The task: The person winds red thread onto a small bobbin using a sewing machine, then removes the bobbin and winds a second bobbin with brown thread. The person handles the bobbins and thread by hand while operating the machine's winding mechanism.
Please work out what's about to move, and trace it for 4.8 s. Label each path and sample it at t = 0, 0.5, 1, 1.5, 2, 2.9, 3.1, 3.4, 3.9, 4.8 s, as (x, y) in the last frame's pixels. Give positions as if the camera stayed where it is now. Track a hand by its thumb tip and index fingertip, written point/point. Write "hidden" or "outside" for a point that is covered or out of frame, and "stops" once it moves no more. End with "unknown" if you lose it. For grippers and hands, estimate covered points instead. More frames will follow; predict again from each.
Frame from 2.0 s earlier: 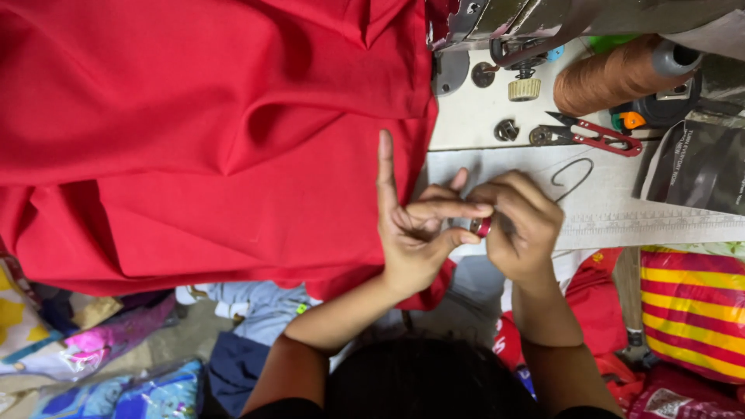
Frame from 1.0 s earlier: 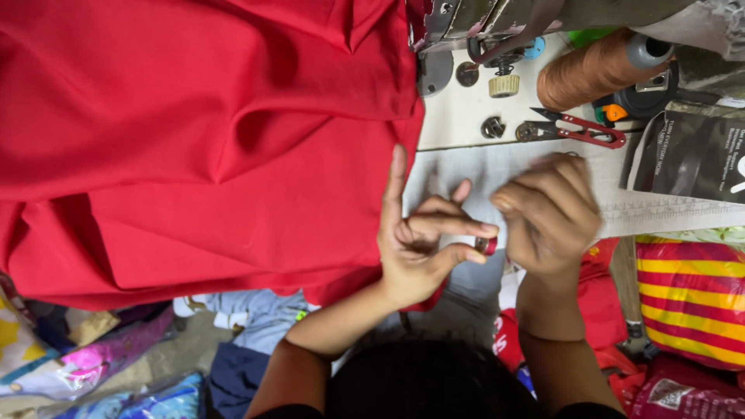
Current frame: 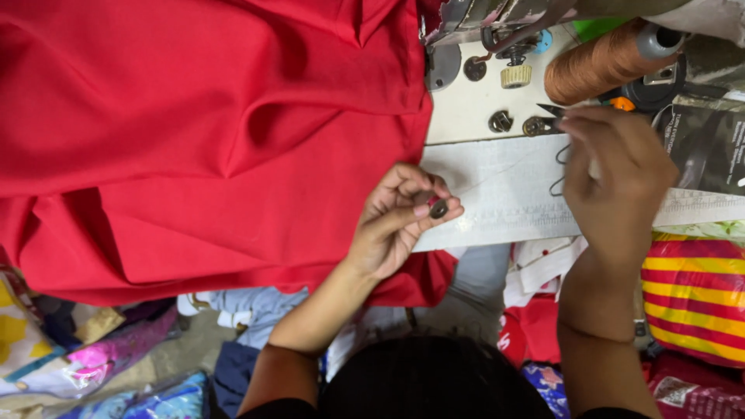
bobbin with red thread: (438, 207) (432, 216) (424, 219) (434, 253) (437, 252) (493, 122) (505, 94) (523, 54) stops
bobbin with brown thread: (533, 126) (533, 126) (533, 126) (533, 126) (533, 126) (533, 126) (533, 126) (546, 153) (571, 205) (581, 198)
light blue thread snips: (541, 42) (527, 90) (512, 138) (501, 213) (535, 205) (633, 183) stops
left hand: (428, 209)/(426, 189) (421, 216)/(437, 205) (410, 219)/(430, 179) (422, 250)/(454, 188) (430, 249)/(454, 179) (513, 145)/(561, 120) (523, 83)/(551, 52) (553, 146)/(543, 109) (613, 215)/(641, 185) (595, 209)/(609, 185)
right hand: (589, 121)/(562, 125) (513, 57)/(509, 19) (563, 148)/(529, 112) (497, 220)/(489, 205) (515, 214)/(521, 194) (590, 214)/(592, 217) (583, 212)/(584, 218) (576, 215)/(585, 219) (557, 218)/(554, 220) (568, 238)/(562, 237)

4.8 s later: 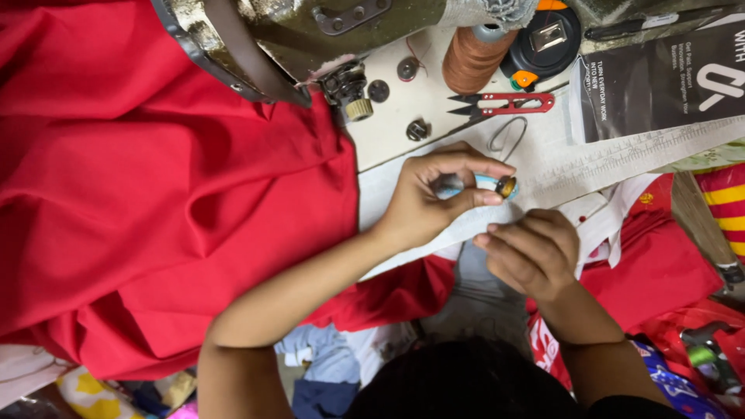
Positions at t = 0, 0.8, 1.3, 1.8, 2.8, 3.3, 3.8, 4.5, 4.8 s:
bobbin with brown thread: (506, 186) (510, 200) (489, 163) (497, 165) (534, 161) (580, 157) (635, 137) outside outside
metal wire hook: (510, 137) (510, 137) (510, 137) (515, 148) (552, 182) (592, 180) (680, 163) outside outside
left hand: (501, 201)/(505, 174) (507, 213)/(513, 182) (482, 174)/(490, 147) (493, 174)/(501, 153) (541, 171)/(550, 137) (596, 175)/(601, 133) (654, 148)/(672, 120) outside outside
right hand: (493, 233)/(484, 235) (531, 156)/(529, 154) (532, 138)/(505, 125) (524, 149)/(530, 148) (538, 184)/(581, 182) (577, 175)/(618, 180) (669, 153)/(673, 153) outside outside

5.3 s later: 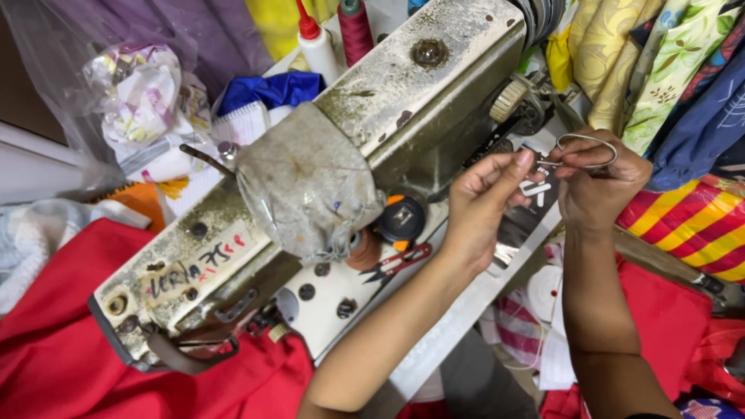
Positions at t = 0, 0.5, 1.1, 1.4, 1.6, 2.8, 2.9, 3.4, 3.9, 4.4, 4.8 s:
bobbin with brown thread: (550, 124) (556, 94) (559, 35) (552, 32) (551, 30) (553, 33) (553, 33) (551, 39) (551, 75) (541, 144) (532, 139)
metal wire hook: (585, 152) (607, 95) (603, 46) (593, 41) (592, 41) (597, 40) (596, 41) (593, 45) (604, 87) (603, 210) (590, 200)
left hand: (526, 161)/(531, 157) (510, 187)/(494, 154) (532, 189)/(534, 141) (517, 185)/(518, 193) (517, 193)/(517, 191) (507, 198)/(513, 206) (508, 197)/(512, 205) (530, 202)/(530, 195) (482, 189)/(487, 191) (516, 175)/(512, 171) (490, 202)/(491, 195)
right hand: (557, 161)/(567, 163) (591, 96)/(593, 103) (586, 35)/(592, 45) (577, 31)/(582, 44) (576, 33)/(584, 44) (580, 28)/(592, 46) (580, 29)/(592, 46) (576, 35)/(587, 47) (581, 80)/(592, 93) (565, 169)/(578, 190) (550, 161)/(569, 182)

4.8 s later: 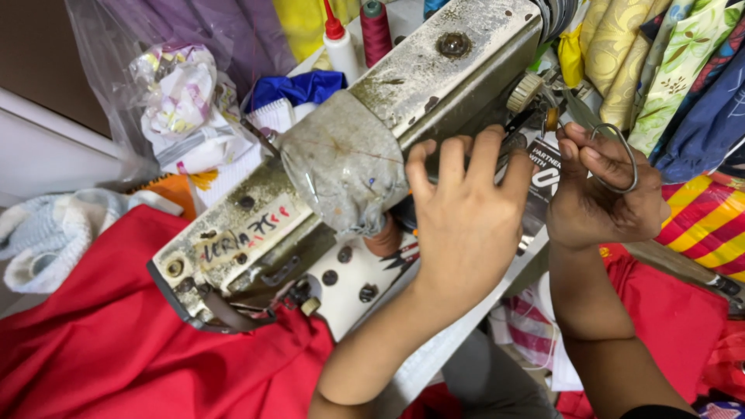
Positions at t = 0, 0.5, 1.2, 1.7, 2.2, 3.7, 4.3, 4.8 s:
bobbin with brown thread: (551, 119) (549, 133) (547, 151) (596, 115) (600, 114) hidden (541, 185) (555, 170)
metal wire hook: (610, 158) (582, 163) (627, 168) (676, 147) (685, 132) (593, 170) (600, 172) (622, 159)
left hand: (514, 172)/(515, 167) (518, 148)/(523, 143) (533, 161)/(532, 147) (560, 199)/(549, 219) (517, 234)/(556, 240) (539, 171)/(540, 200) (507, 147)/(519, 171) (587, 253)/(575, 257)
right hand: (568, 139)/(586, 158) (537, 156)/(560, 167) (585, 160)/(610, 173) (631, 132)/(652, 155) (642, 123)/(659, 141) (552, 180)/(571, 182) (555, 182)/(580, 189) (576, 158)/(595, 168)

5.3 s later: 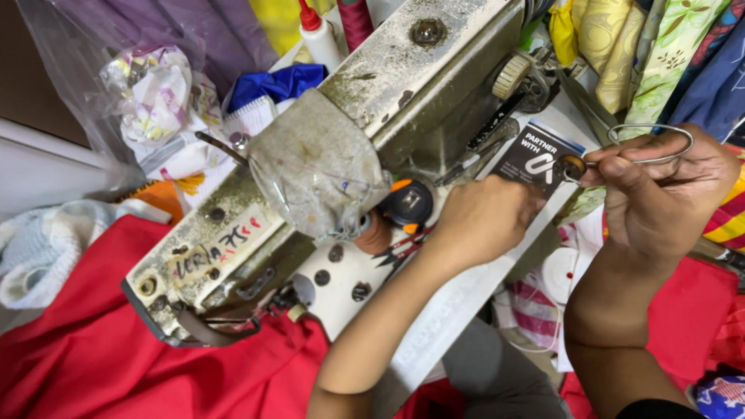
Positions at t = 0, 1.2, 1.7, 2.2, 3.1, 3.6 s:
bobbin with brown thread: (570, 169) (546, 112) outside (553, 5) (551, 11) (546, 10)
metal wire hook: (650, 145) (610, 108) outside (607, 5) (604, 13) (598, 8)
left hand: (515, 216)/(538, 213) (543, 209)/(553, 205) (530, 173)/(530, 175) (527, 180)/(533, 193) (530, 193)/(534, 205) (532, 194)/(537, 206)
right hand: (607, 157)/(627, 161) (569, 97)/(582, 111) outside/(597, 10) outside/(591, 17) (577, 2)/(592, 23) (569, 0)/(585, 17)

